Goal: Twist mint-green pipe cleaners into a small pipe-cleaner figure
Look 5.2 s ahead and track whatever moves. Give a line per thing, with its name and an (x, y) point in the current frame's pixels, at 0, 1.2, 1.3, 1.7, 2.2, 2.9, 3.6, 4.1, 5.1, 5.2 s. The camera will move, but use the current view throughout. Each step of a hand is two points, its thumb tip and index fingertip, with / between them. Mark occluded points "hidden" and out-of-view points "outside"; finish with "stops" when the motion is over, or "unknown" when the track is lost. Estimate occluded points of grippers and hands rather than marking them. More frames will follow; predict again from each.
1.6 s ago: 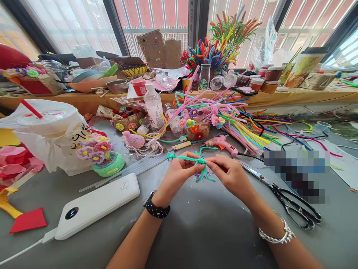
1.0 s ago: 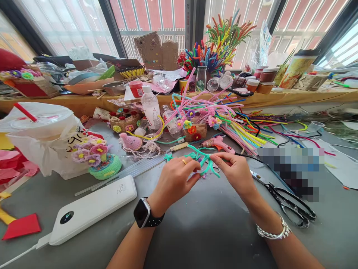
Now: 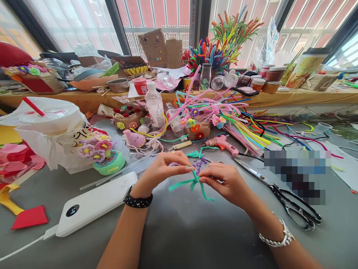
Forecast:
mint-green pipe-cleaner figure: (196, 180) (210, 156) (210, 156) (209, 156) (210, 153) (204, 159) (205, 160) (202, 159) stops
left hand: (193, 169)/(196, 173) (206, 165)/(204, 172) (205, 165)/(206, 172) (209, 166)/(208, 173) (207, 168)/(208, 163) (206, 165)/(204, 161) (208, 165)/(207, 159) (201, 159)/(201, 155) (201, 159)/(201, 156) (203, 160)/(204, 158)
right hand: (200, 180)/(197, 181) (217, 157)/(214, 158) (217, 156)/(215, 158) (217, 156)/(213, 157) (217, 154)/(214, 155) (210, 160)/(208, 161) (211, 161)/(208, 162) (208, 159)/(210, 155) (206, 169)/(199, 168) (206, 171)/(198, 171)

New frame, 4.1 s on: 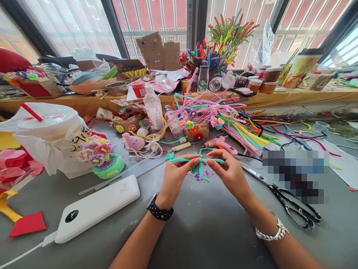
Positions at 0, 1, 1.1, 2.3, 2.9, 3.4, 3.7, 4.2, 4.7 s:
mint-green pipe-cleaner figure: (201, 161) (199, 160) (201, 161) (208, 174) (198, 160) (198, 159) (204, 164) (203, 166) (199, 163)
left hand: (201, 161)/(201, 157) (200, 161)/(201, 158) (202, 162)/(203, 159) (207, 174)/(196, 165) (196, 159)/(185, 159) (195, 157)/(184, 153) (203, 162)/(192, 155) (206, 165)/(195, 160) (203, 162)/(192, 159)
right hand: (208, 161)/(209, 156) (205, 171)/(199, 171) (205, 173)/(197, 173) (209, 165)/(209, 171) (203, 167)/(202, 173) (200, 169)/(197, 181) (219, 152)/(212, 159) (206, 168)/(207, 169) (204, 177)/(197, 177)

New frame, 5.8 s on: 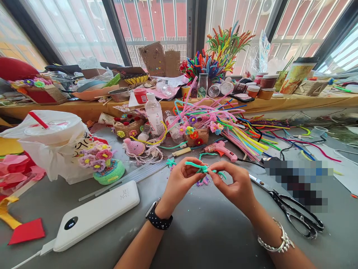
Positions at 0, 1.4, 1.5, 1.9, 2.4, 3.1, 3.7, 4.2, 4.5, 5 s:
mint-green pipe-cleaner figure: (204, 170) (206, 175) (206, 176) (201, 173) (198, 167) (202, 177) (203, 175) (205, 177) stops
left hand: (207, 175)/(202, 165) (205, 178)/(208, 175) (204, 177)/(207, 174) (202, 175)/(201, 170) (202, 169)/(194, 156) (208, 183)/(210, 177) (207, 180)/(208, 192) (207, 183)/(208, 193) (209, 180)/(211, 188) (209, 181)/(212, 187)
right hand: (212, 173)/(209, 174) (210, 169)/(213, 176) (209, 171)/(212, 178) (203, 178)/(206, 186) (219, 156)/(211, 165) (204, 175)/(205, 180) (203, 171)/(208, 183) (206, 170)/(214, 181) (209, 168)/(217, 178) (205, 169)/(210, 178)

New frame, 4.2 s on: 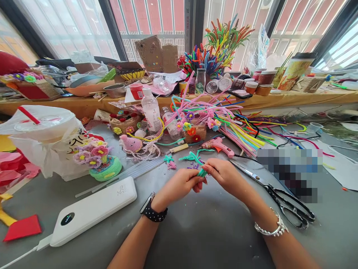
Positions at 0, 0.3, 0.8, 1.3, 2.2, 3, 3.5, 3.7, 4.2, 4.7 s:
mint-green pipe-cleaner figure: (202, 173) (205, 171) (203, 172) (204, 164) (201, 164) (202, 166) (203, 167) (201, 171) (204, 175) (206, 174)
left hand: (204, 178)/(204, 188) (205, 175)/(208, 183) (205, 177)/(208, 182) (204, 168)/(204, 174) (202, 170)/(201, 171) (201, 171)/(202, 170) (203, 170)/(201, 166) (206, 175)/(206, 176) (209, 181)/(210, 191) (207, 182)/(205, 185)
right hand: (202, 166)/(210, 176) (206, 164)/(214, 174) (202, 165)/(207, 174) (204, 159)/(210, 170) (202, 161)/(206, 169) (203, 160)/(205, 169) (203, 162)/(209, 172) (200, 167)/(206, 176) (202, 167)/(210, 178) (205, 166)/(214, 178)

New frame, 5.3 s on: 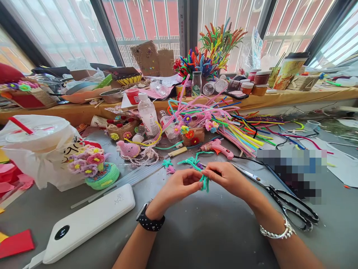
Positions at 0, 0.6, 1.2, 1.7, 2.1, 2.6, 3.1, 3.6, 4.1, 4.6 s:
mint-green pipe-cleaner figure: (204, 179) (203, 179) (202, 178) (203, 169) (202, 167) (199, 172) (196, 164) (198, 166) (198, 173) (195, 169)
left hand: (206, 185)/(205, 182) (207, 185)/(205, 185) (209, 183)/(211, 191) (208, 176)/(206, 186) (206, 174)/(204, 187) (205, 174)/(208, 171) (196, 167)/(197, 165) (194, 165)/(198, 162) (203, 177)/(201, 174) (196, 167)/(196, 170)
right hand: (201, 171)/(213, 181) (199, 174)/(207, 184) (200, 171)/(207, 182) (206, 160)/(208, 174) (205, 165)/(207, 174) (204, 169)/(205, 175) (199, 168)/(198, 168) (200, 172)/(195, 171) (201, 177)/(199, 180) (199, 172)/(199, 180)

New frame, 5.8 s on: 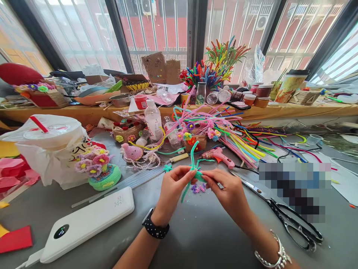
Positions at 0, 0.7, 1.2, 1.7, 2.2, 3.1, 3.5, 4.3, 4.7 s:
mint-green pipe-cleaner figure: (196, 173) (196, 172) (198, 176) (204, 164) (197, 168) (199, 170) stops
left hand: (198, 172)/(196, 171) (197, 172)/(195, 173) (199, 175)/(199, 179) (199, 173)/(201, 166) (198, 171)/(205, 172) (202, 175)/(206, 183) (202, 174)/(207, 183) (199, 172)/(204, 172) (202, 177)/(202, 175)
right hand: (205, 178)/(198, 177) (200, 180)/(194, 173) (196, 183)/(198, 197) (204, 171)/(201, 180) (199, 178)/(197, 186) (208, 173)/(202, 171) (206, 173)/(201, 171) (210, 172)/(204, 170) (210, 173)/(203, 170)

